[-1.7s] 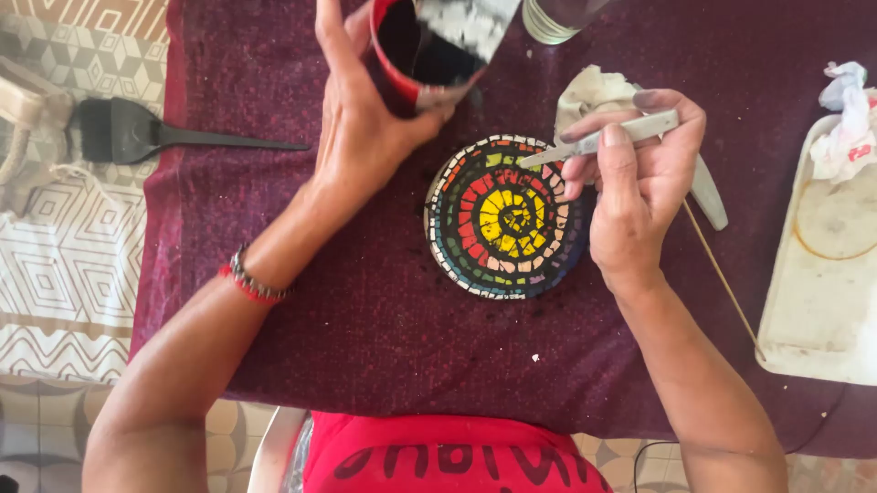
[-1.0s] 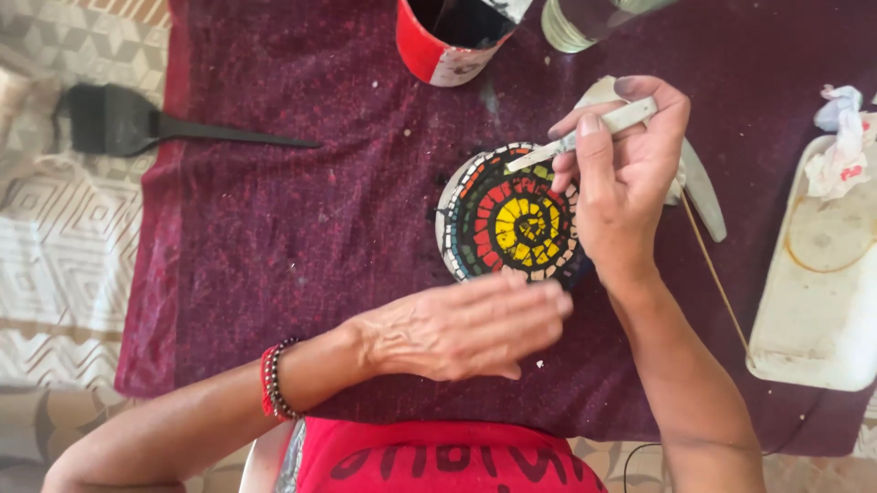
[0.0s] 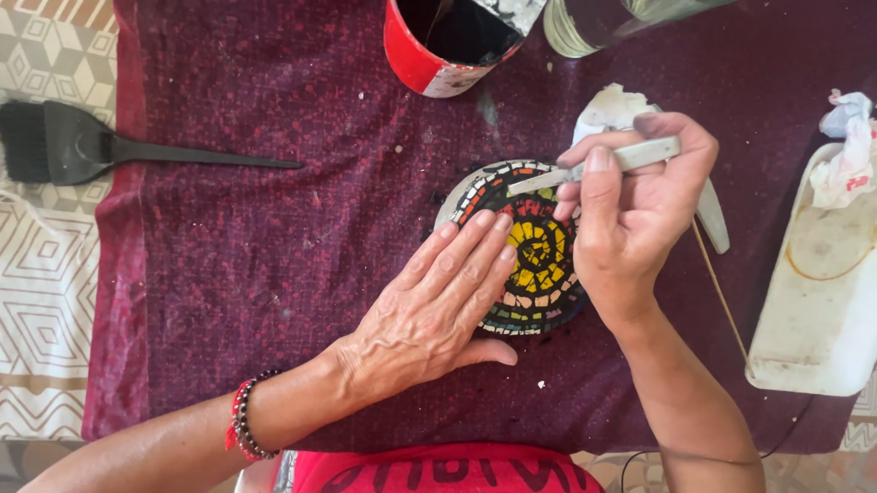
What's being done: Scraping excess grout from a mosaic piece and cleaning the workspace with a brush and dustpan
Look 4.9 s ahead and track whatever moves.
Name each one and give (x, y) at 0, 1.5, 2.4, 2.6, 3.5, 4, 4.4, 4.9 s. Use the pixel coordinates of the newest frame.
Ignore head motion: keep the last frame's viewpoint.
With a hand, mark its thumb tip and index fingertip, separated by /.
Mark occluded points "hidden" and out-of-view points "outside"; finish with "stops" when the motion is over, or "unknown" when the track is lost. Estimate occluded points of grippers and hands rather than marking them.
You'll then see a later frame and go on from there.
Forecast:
small white-handled knife: (598, 166) (592, 165) (571, 171) (572, 173) (536, 203) (539, 204) (530, 217) (536, 208)
left hand: (524, 358)/(511, 252) (524, 355)/(510, 253) (524, 377)/(529, 286) (524, 375)/(529, 285) (520, 405)/(547, 329) stops
right hand: (604, 148)/(637, 136) (595, 148)/(631, 139) (573, 152)/(609, 142) (572, 154)/(609, 145) (527, 196)/(562, 166) (536, 196)/(568, 168) (524, 214)/(550, 184) (533, 200)/(562, 175)

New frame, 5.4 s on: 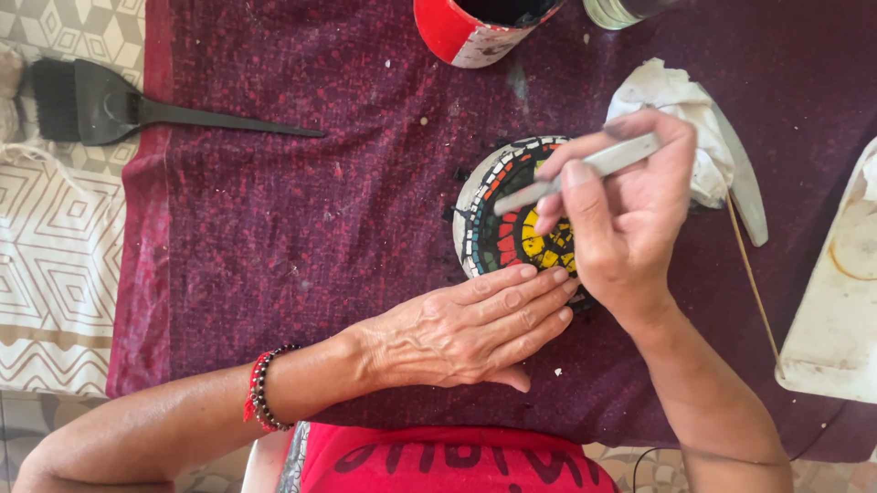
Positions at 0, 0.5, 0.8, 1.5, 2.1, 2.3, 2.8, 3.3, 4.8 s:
small white-handled knife: (578, 174) (581, 170) (556, 200) (556, 207) (558, 193) (556, 196) (565, 186) (571, 193) (548, 228)
left hand: (539, 390)/(568, 311) (540, 388)/(569, 309) (536, 398)/(573, 324) (452, 192)/(483, 168) stops
right hand: (576, 162)/(612, 142) (577, 160)/(618, 139) (550, 192)/(577, 159) (548, 202)/(576, 171) (552, 188)/(577, 139) (551, 191)/(566, 135) (562, 179)/(589, 135) (569, 179)/(592, 144) (537, 222)/(542, 184)

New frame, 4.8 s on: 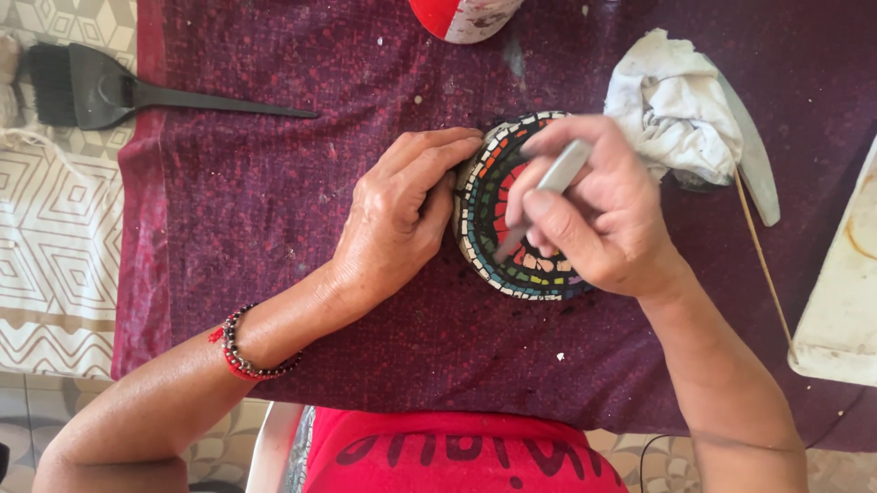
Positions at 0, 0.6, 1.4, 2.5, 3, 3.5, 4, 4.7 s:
small white-handled knife: (543, 201) (542, 202) (546, 183) (548, 160) (551, 158) (569, 141) (611, 109) (595, 115)
right hand: (531, 195)/(536, 156) (533, 199)/(536, 153) (537, 175)/(558, 135) (536, 161)/(582, 129) (538, 156)/(586, 126) (559, 136)/(611, 113) (608, 105)/(666, 93) (585, 109)/(644, 99)

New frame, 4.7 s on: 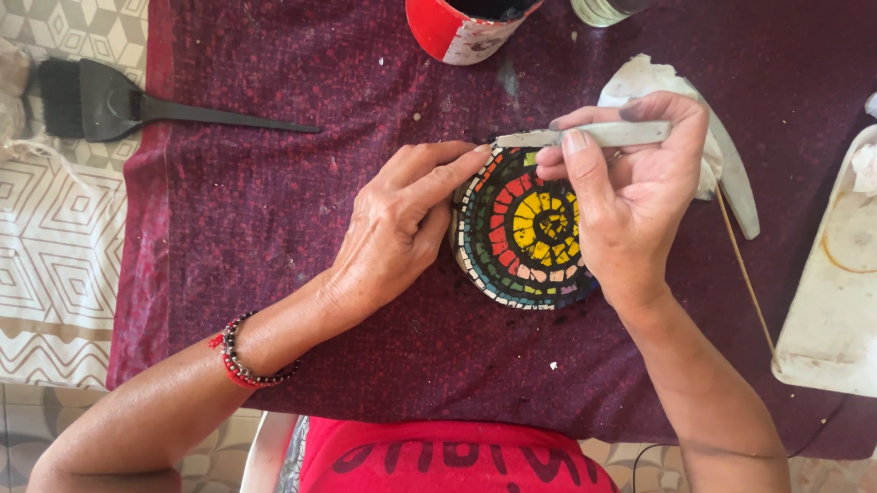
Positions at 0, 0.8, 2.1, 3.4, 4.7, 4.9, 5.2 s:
small white-handled knife: (584, 136) (611, 108) (601, 112) (621, 112) (588, 117) stops
left hand: (445, 189)/(485, 152) (427, 210)/(455, 98) (425, 220)/(450, 92) (425, 220)/(449, 95) (421, 219)/(426, 86) stops
right hand: (574, 130)/(628, 122) (597, 102)/(650, 66) (582, 107)/(635, 80) (601, 103)/(657, 86) (567, 115)/(625, 95) stops

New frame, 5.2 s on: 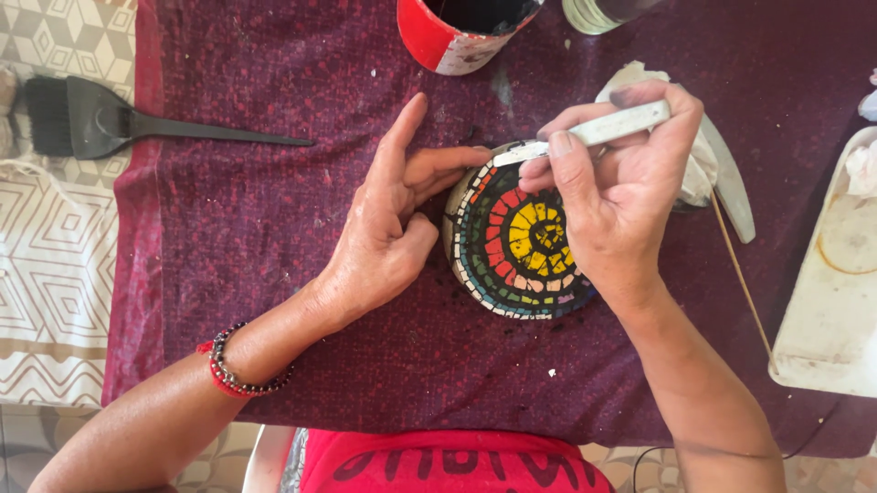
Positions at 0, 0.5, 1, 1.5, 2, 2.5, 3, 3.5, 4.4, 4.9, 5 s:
small white-handled knife: (582, 134) (585, 135) (580, 137) (684, 111) (632, 123) (617, 122) (618, 125) (673, 122) (686, 139) (692, 136) (694, 139)
left hand: (416, 237)/(421, 104) (417, 237)/(419, 104) (417, 236)/(422, 106) (421, 240)/(453, 121) (431, 241)/(469, 134) (428, 240)/(467, 133) (429, 242)/(469, 135) (428, 247)/(473, 136) (430, 245)/(473, 142) (466, 220)/(481, 146) (473, 226)/(479, 147)
right hand: (560, 133)/(620, 113) (562, 131)/(622, 115) (558, 137)/(617, 117) (700, 95)/(733, 81) (633, 116)/(676, 98) (616, 110)/(658, 97) (599, 122)/(660, 102) (668, 112)/(720, 92) (684, 126)/(729, 114) (705, 121)/(708, 86) (706, 121)/(709, 92)

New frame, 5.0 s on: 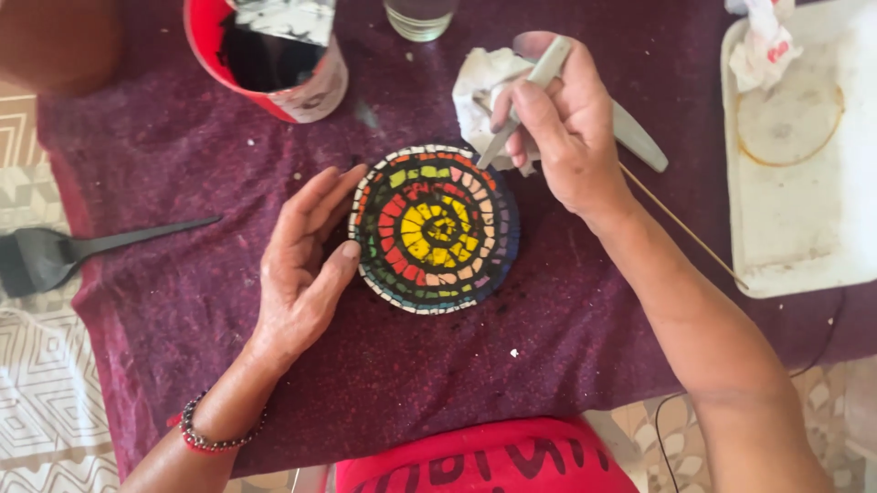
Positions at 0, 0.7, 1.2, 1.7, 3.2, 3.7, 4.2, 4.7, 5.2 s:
small white-handled knife: (523, 103) (528, 101) (532, 112) (533, 108) (539, 113) (537, 109) (537, 106) (521, 121) (514, 116)
right hand: (519, 85)/(521, 57) (525, 86)/(535, 74) (527, 91)/(533, 83) (529, 92)/(538, 80) (532, 95)/(544, 80) (533, 90)/(545, 82) (535, 87)/(547, 79) (515, 112)/(517, 95) (506, 107)/(517, 74)

